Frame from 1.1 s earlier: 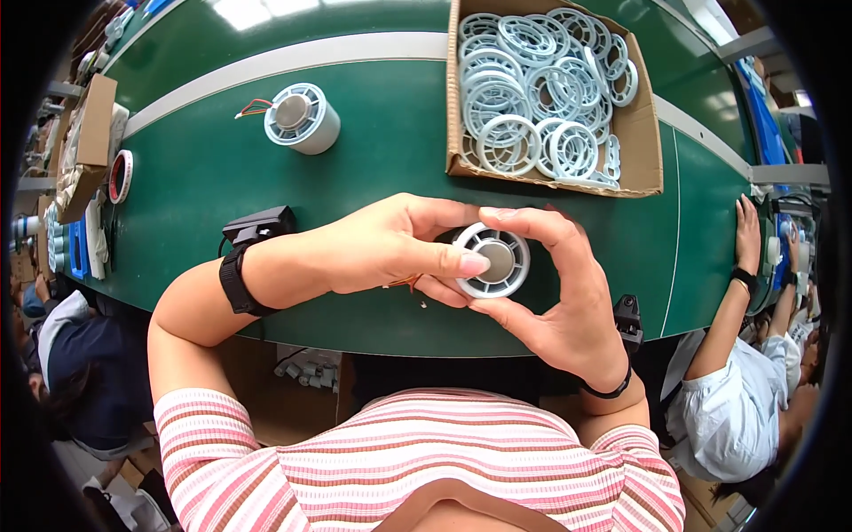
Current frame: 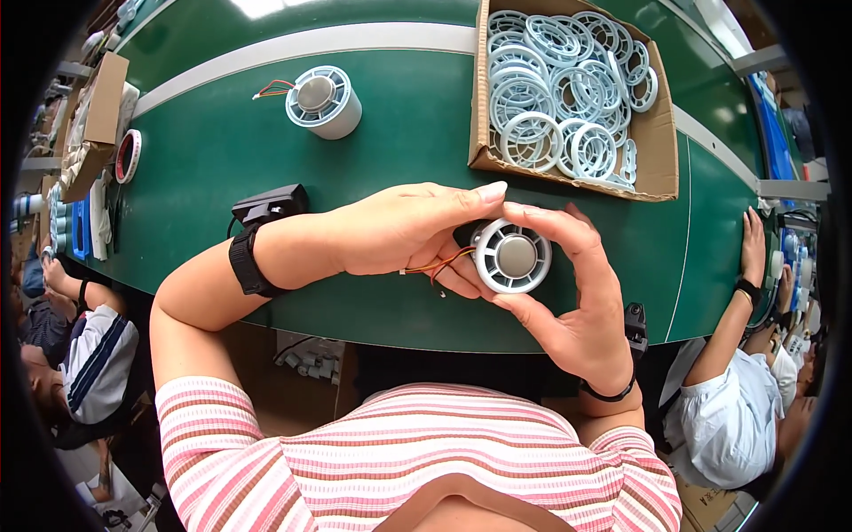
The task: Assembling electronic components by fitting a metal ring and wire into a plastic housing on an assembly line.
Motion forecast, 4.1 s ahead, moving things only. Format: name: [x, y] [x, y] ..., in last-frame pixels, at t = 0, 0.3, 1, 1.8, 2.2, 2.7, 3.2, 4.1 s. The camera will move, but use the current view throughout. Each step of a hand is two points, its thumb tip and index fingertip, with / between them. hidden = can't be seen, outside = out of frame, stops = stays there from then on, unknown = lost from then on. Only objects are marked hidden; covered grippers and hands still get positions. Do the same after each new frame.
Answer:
light blue cylindrical housing with metal cap and wires: [513, 257] [514, 260] [573, 270] hidden hidden hidden hidden hidden
light blue cylindrical housing with metal cap and wires: [324, 102] [324, 102] [324, 102] [491, 251] [496, 250] [511, 261] [524, 276] [527, 276]
light blue spoked plastic ring: hidden hidden hidden [587, 145] [569, 255] [584, 255] [529, 279] [525, 276]
left hand: [499, 182]/[517, 231] [516, 217]/[525, 237] [451, 231]/[467, 180] [490, 284]/[519, 212] [486, 292]/[515, 216] [503, 299]/[526, 222] [510, 309]/[541, 240] [521, 287]/[536, 242]
right hand: [502, 298]/[523, 215] [504, 300]/[524, 215] [572, 291]/[581, 237] [602, 127]/[601, 111] [592, 252]/[599, 225] [565, 285]/[587, 236] [517, 312]/[553, 237] [509, 315]/[551, 237]

